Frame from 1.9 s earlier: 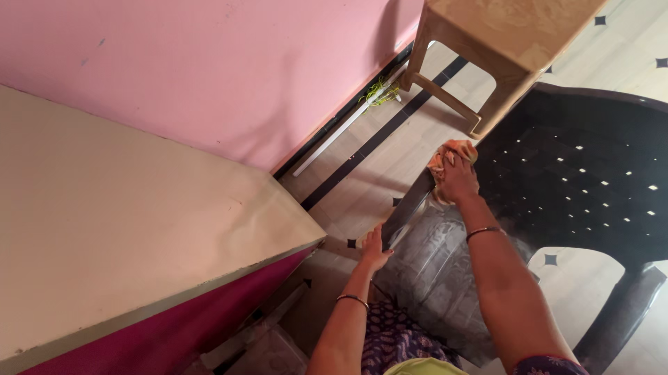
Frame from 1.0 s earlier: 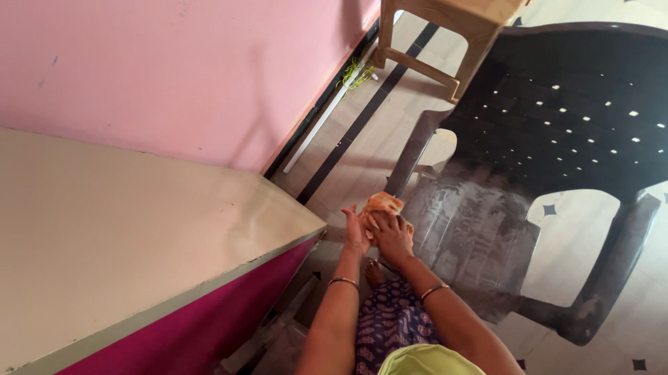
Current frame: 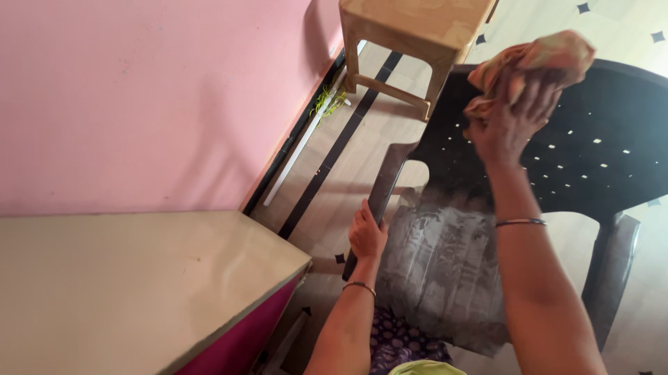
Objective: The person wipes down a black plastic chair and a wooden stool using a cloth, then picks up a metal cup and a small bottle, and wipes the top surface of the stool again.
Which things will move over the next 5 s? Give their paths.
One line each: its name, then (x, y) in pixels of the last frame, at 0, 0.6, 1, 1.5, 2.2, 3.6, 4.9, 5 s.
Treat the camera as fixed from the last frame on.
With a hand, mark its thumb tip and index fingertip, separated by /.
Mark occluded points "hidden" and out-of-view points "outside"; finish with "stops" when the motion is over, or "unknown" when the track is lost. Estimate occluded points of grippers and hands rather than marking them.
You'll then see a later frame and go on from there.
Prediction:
orange cloth: (532, 65) (444, 155) (469, 117) (591, 132) (538, 136) (454, 138) (479, 125) (543, 108)
black plastic chair: (459, 203) (472, 202) (468, 194) (478, 197) (465, 201) (477, 203) (478, 200) (472, 200)
right hand: (471, 111)/(509, 73) (444, 171)/(432, 163) (455, 141)/(455, 125) (542, 142)/(594, 119) (495, 141)/(528, 129) (442, 155)/(452, 135) (469, 135)/(473, 125) (514, 114)/(530, 100)

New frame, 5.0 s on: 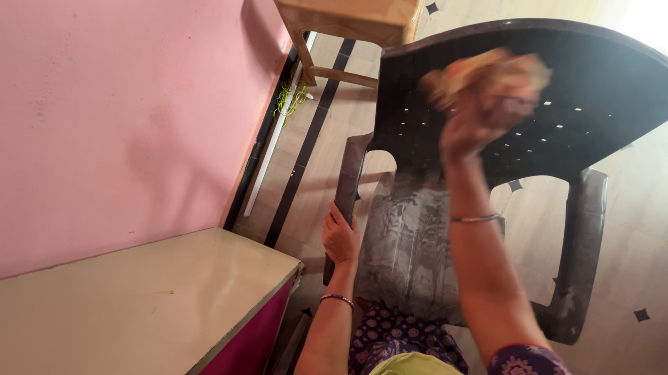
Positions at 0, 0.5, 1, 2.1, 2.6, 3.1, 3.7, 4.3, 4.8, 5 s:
orange cloth: (486, 79) (494, 103) (477, 144) (559, 153) (572, 168) (584, 172) (373, 150) (477, 173) (485, 192) (451, 185)
black plastic chair: (438, 182) (446, 181) (445, 180) (450, 180) (451, 179) (450, 179) (447, 179) (443, 178) (444, 175) (445, 172)
right hand: (460, 90)/(472, 73) (451, 133)/(465, 106) (462, 164)/(459, 153) (531, 153)/(535, 140) (559, 167)/(580, 162) (555, 162)/(594, 165) (379, 166)/(373, 151) (471, 186)/(476, 167) (459, 198)/(478, 184) (430, 187)/(444, 178)

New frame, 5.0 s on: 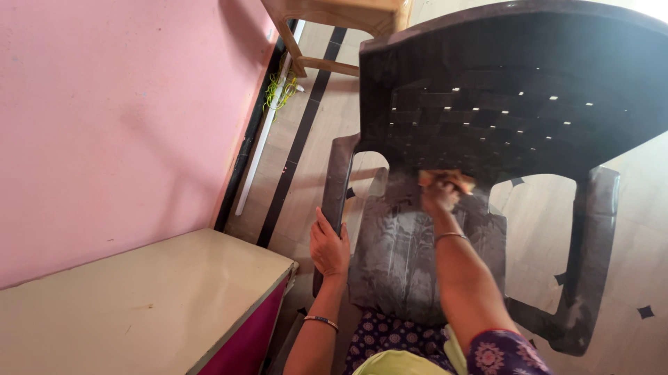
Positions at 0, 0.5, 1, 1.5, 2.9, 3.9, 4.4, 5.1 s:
orange cloth: (447, 181) (400, 193) (460, 193) (382, 203) (474, 228) (497, 257) (387, 248) (489, 280)
black plastic chair: (438, 172) (440, 178) (436, 174) (437, 179) (445, 182) (445, 188) (445, 189) (452, 193)
right hand: (425, 183)/(440, 174) (405, 188)/(411, 179) (428, 199)/(446, 179) (364, 233)/(369, 208) (443, 225)/(456, 205) (469, 258)/(494, 245) (371, 261)/(376, 246) (465, 285)/(486, 274)

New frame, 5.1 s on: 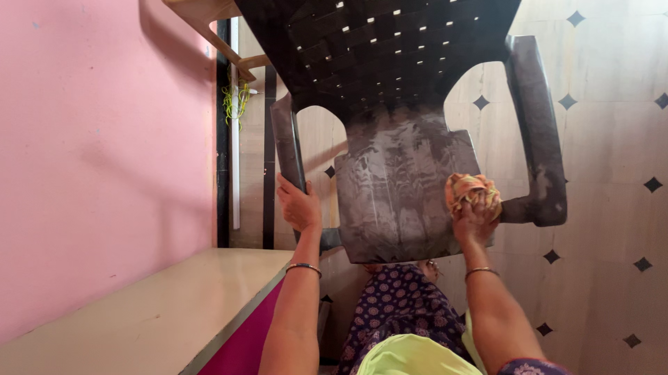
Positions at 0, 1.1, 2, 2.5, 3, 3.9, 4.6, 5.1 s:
orange cloth: (472, 195) (435, 245) (456, 154) (472, 213) (535, 139) (518, 114) (545, 180) (542, 238)
black plastic chair: (396, 117) (401, 118) (399, 113) (399, 114) (401, 114) (454, 98) (473, 222) outside
left hand: (309, 182)/(275, 174) (309, 182)/(276, 174) (309, 181)/(278, 172) (308, 179)/(277, 170) (309, 180)/(277, 169) outside (651, 73)/(577, 46) (649, 365)/(599, 349)
right hand: (452, 208)/(467, 191) (438, 257)/(431, 247) (449, 166)/(448, 150) (479, 221)/(474, 213) (518, 156)/(522, 144) (516, 135)/(531, 104) (555, 194)/(556, 168) (554, 264)/(549, 214)

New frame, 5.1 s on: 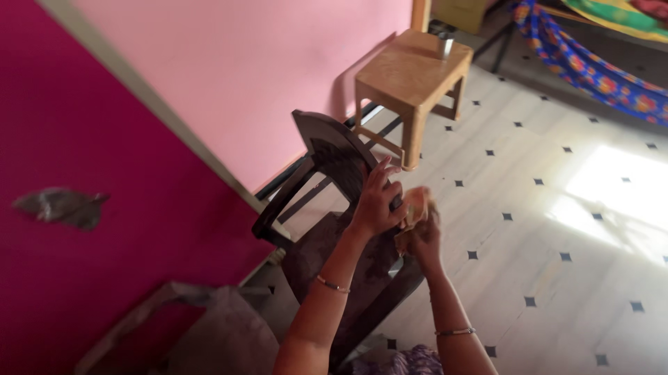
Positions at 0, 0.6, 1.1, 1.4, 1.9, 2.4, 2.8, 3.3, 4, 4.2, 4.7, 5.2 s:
orange cloth: (415, 210) (353, 256) (294, 274) (265, 262) (254, 279) (241, 248) (229, 212) (225, 204) (246, 211) (272, 215) (305, 235) (283, 227)
black plastic chair: (350, 214) (355, 257) (325, 277) (311, 282) (298, 286) (294, 272) (298, 266) (304, 262) (302, 257) (302, 246) (299, 249) (294, 245)
left hand: (406, 201)/(397, 190) (345, 245)/(333, 229) (285, 287)/(256, 264) (279, 294)/(242, 280) (257, 303)/(221, 289) (285, 308)/(230, 299) (292, 283)/(237, 281) (288, 279)/(242, 284) (281, 275)/(239, 278) (277, 265)/(238, 268) (261, 264)/(234, 267) (260, 260)/(231, 264)
right hand: (413, 226)/(424, 203) (364, 272)/(350, 254) (309, 304)/(300, 272) (270, 279)/(259, 259) (271, 309)/(256, 288) (250, 268)/(239, 247) (237, 229)/(230, 212) (233, 217)/(225, 202) (255, 221)/(245, 205) (278, 226)/(270, 212) (306, 231)/(296, 228) (287, 239)/(277, 229)

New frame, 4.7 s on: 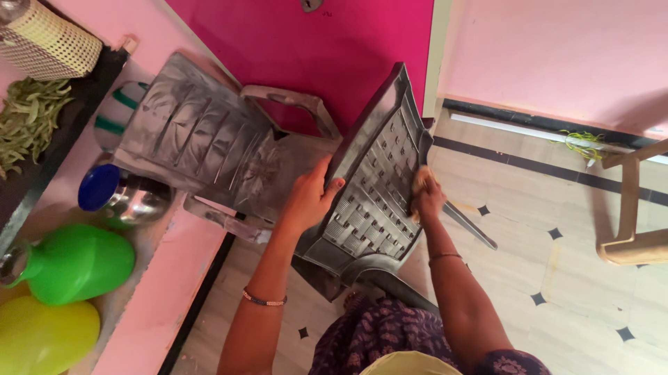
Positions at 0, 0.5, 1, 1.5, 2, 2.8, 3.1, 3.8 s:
orange cloth: (421, 185) (414, 161) (420, 189) (404, 157) (427, 233) (394, 174) (411, 203) (400, 234)
black plastic chair: (380, 204) (381, 197) (374, 205) (388, 211) (385, 214) (390, 215) (388, 214) (385, 218)
left hand: (343, 180)/(330, 155) (347, 176)/(331, 152) (340, 177)/(331, 155) (360, 176)/(349, 152) (361, 177)/(352, 155) (373, 163)/(355, 141) (381, 161)/(363, 139) (377, 160)/(361, 138)
right hand: (425, 184)/(423, 172) (404, 172)/(408, 157) (410, 193)/(417, 180) (387, 170)/(401, 160) (426, 232)/(437, 218) (377, 182)/(389, 169) (399, 214)/(407, 200) (390, 241)/(397, 234)

